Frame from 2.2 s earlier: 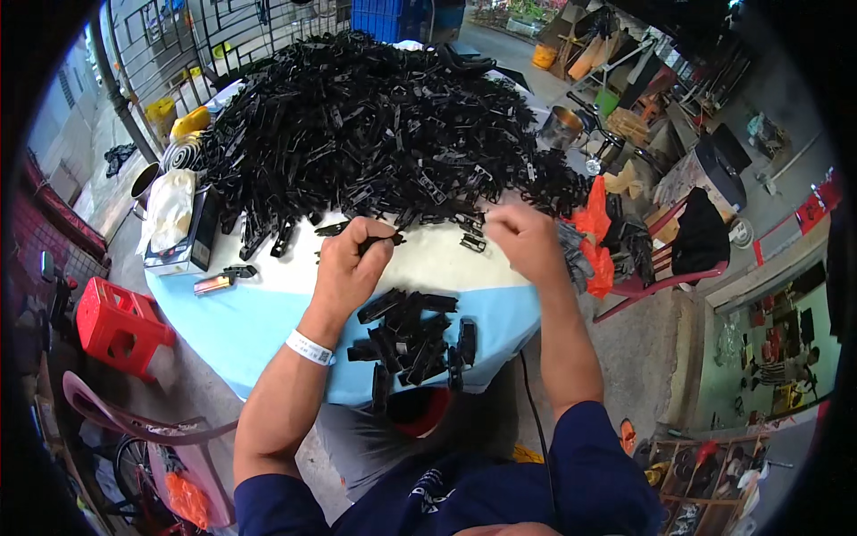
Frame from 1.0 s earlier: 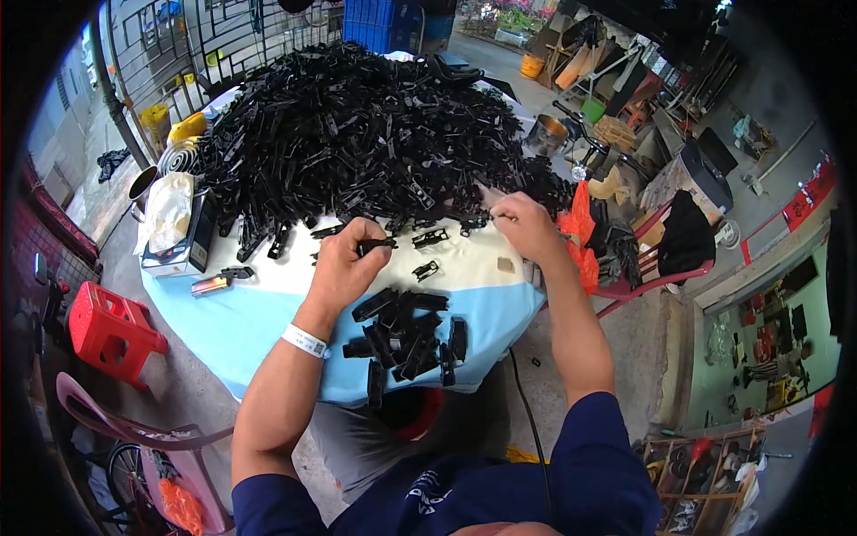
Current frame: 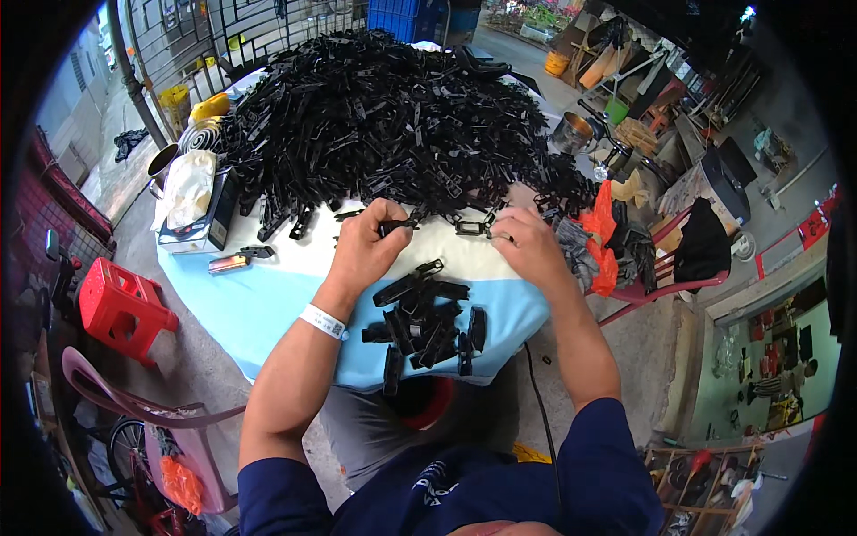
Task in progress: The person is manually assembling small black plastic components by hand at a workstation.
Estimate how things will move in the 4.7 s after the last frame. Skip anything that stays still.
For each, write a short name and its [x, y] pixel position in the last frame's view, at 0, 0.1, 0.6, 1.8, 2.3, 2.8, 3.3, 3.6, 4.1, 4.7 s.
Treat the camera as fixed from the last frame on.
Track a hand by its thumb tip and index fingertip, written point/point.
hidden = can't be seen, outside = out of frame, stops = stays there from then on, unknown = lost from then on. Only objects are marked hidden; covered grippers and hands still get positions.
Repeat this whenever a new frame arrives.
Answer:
black plastic clip body: [396, 225] [394, 226] [394, 223] [410, 220] [412, 220] [412, 218] [418, 230] [424, 294] hidden hidden
black plastic clip body: hidden hidden hidden hidden hidden hidden hidden [366, 228] [378, 229] [397, 223]
left hand: [405, 230]/[397, 222] [404, 231]/[396, 223] [404, 231]/[396, 221] [406, 235]/[407, 212] [407, 235]/[405, 206] [395, 220]/[405, 198] [393, 214]/[409, 196] [355, 226]/[355, 218] [376, 242]/[388, 216] [380, 215]/[378, 218]
right hand: [499, 237]/[499, 230] [482, 240]/[482, 233] [465, 221]/[466, 209] [437, 210]/[435, 218] [430, 210]/[433, 222] [421, 219]/[423, 217] [435, 229]/[431, 209] [424, 269]/[418, 259] [437, 231]/[434, 220] [423, 237]/[422, 223]

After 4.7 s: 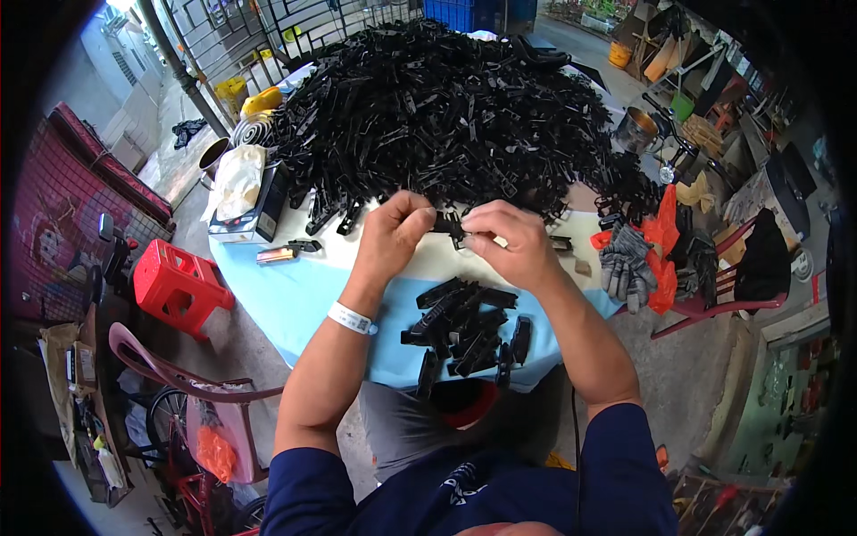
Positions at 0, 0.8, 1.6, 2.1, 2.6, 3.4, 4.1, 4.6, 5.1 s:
black plastic clip body: [446, 222] [448, 229] [448, 229] [447, 224] [435, 215] [461, 224] [467, 313] hidden hidden
black plastic clip body: hidden [403, 208] [403, 208] [403, 208] [403, 208] [403, 208] [426, 219] [419, 214] [412, 206]
left hand: [429, 212]/[427, 216] [451, 243]/[458, 220] [448, 247]/[460, 220] [428, 225]/[441, 218] [446, 224]/[442, 206] [458, 237]/[465, 209] [418, 228]/[424, 213] [420, 225]/[424, 207] [425, 212]/[419, 198]
right hand: [471, 238]/[470, 224] [473, 237]/[469, 228] [471, 237]/[470, 228] [500, 221]/[501, 204] [501, 221]/[487, 199] [452, 221]/[458, 202] [475, 246]/[468, 240] [458, 238]/[458, 220] [461, 229]/[456, 216]

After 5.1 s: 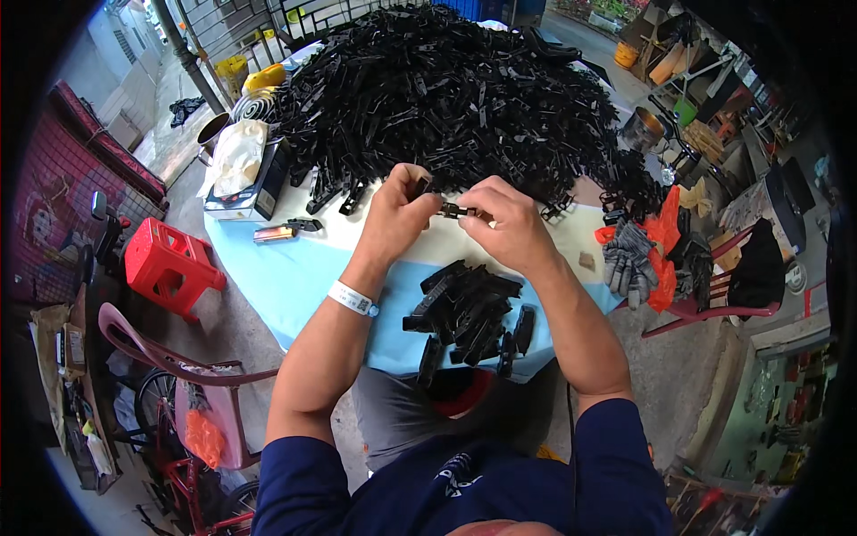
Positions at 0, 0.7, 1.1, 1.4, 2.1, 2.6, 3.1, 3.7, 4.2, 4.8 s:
black plastic clip body: [422, 189] [438, 194] [429, 199] [433, 198] [455, 196] [457, 197] [459, 201] [446, 208] [453, 210] [462, 205]
small black plastic frame: [458, 210] [457, 210] [463, 206] [472, 196] hidden hidden hidden hidden hidden hidden
left hand: [434, 196]/[428, 181] [445, 206]/[451, 193] [434, 193]/[447, 190] [430, 182]/[448, 175] [441, 187]/[452, 188] [448, 197]/[455, 190] [448, 198]/[462, 187] [453, 219]/[451, 212] [454, 221]/[453, 210] [465, 219]/[466, 201]
right hand: [469, 216]/[466, 202] [494, 220]/[483, 202] [493, 221]/[486, 196] [484, 201]/[483, 189] [472, 197]/[469, 188] [472, 197]/[471, 192] [467, 205]/[463, 196] [464, 210]/[462, 205] [608, 214]/[615, 211] [537, 198]/[533, 179]

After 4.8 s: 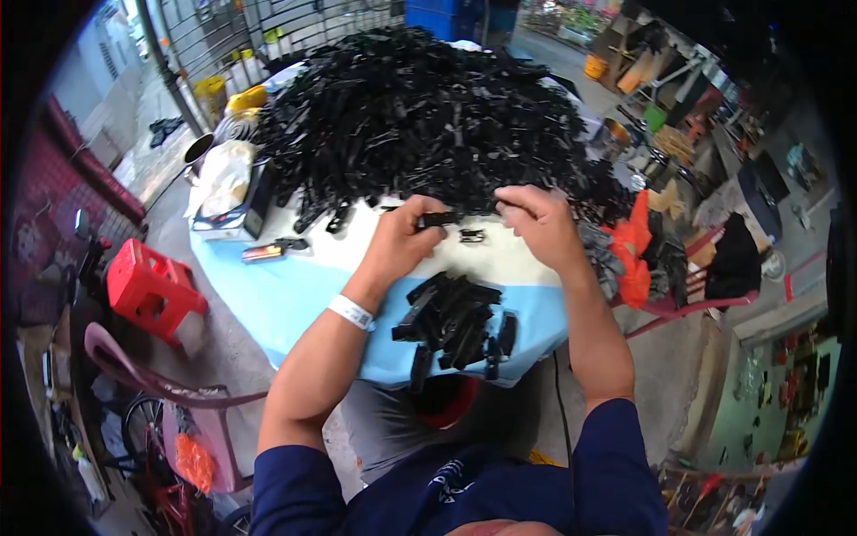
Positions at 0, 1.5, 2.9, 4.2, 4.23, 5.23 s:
black plastic clip body: [437, 220] [457, 226] hidden [489, 273] stops
black plastic clip body: [292, 244] [292, 244] [428, 227] [436, 240] [435, 238] [433, 230]
left hand: [440, 233]/[440, 217] [436, 231]/[445, 202] [422, 234]/[433, 217] [439, 246]/[442, 242] [439, 248]/[442, 239] [428, 241]/[434, 217]
right hand: [507, 209]/[502, 191] [469, 225]/[462, 217] [452, 237]/[452, 228] [540, 180]/[537, 174] [539, 179]/[537, 174] [455, 230]/[452, 224]

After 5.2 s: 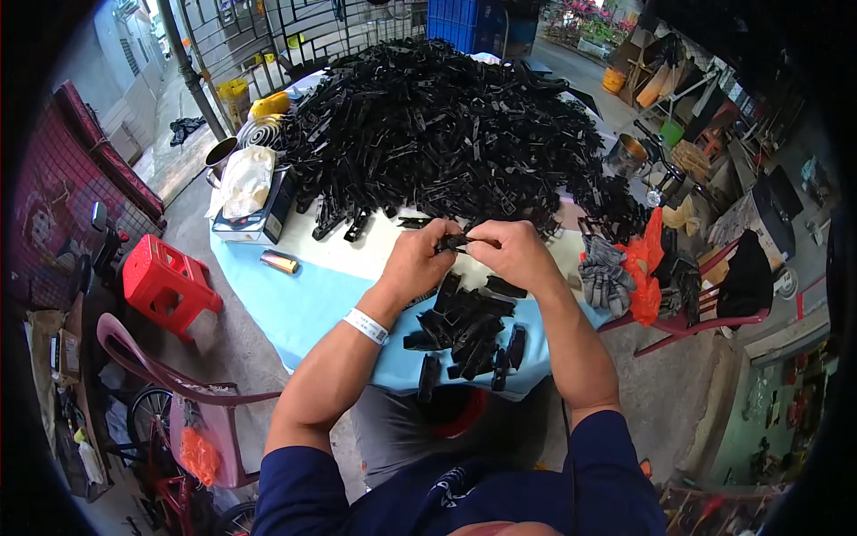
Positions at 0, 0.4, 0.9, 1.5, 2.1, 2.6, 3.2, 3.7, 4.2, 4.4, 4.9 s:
black plastic clip body: [415, 222] [415, 222] [415, 222] [427, 229] [429, 233] [430, 235] [435, 237] [443, 237] stops
left hand: [447, 253]/[454, 230] [451, 263]/[458, 236] [454, 243]/[466, 224] [426, 240]/[435, 221] [432, 238]/[433, 224] [430, 240]/[433, 226] [432, 242]/[435, 227] [446, 246]/[441, 234] [451, 253]/[441, 236] [451, 255]/[440, 237] [442, 241]/[448, 241]
right hand: [474, 244]/[472, 238] [477, 249]/[476, 240] [472, 246]/[466, 235] [499, 219]/[496, 211] [507, 229]/[496, 219] [512, 222]/[510, 213] [502, 234]/[501, 219] [484, 232]/[482, 207] [472, 231]/[473, 239] [469, 231]/[475, 241] [488, 232]/[488, 233]

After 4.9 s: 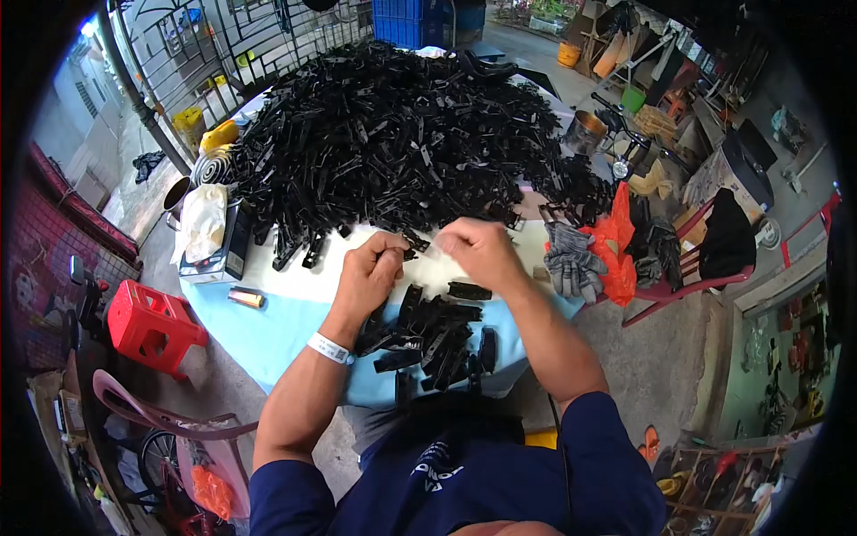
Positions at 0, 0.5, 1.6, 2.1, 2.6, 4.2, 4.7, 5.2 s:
black plastic clip body: [404, 251] [402, 252] [410, 254] [421, 268] hidden hidden hidden hidden
black plastic clip body: hidden hidden hidden hidden [336, 250] [420, 249] [413, 255] [412, 251]
left hand: [398, 253]/[403, 252] [404, 267]/[401, 251] [416, 266]/[417, 241] [401, 254]/[404, 224] [334, 262]/[336, 245] [419, 267]/[424, 231] [410, 258]/[418, 248] [414, 263]/[415, 249]
right hand: [442, 238]/[442, 238] [512, 205]/[518, 191] [427, 259]/[421, 235] [437, 265]/[428, 249] [456, 235]/[449, 223] [441, 249]/[448, 241] [444, 217]/[443, 207] [433, 159]/[440, 141]

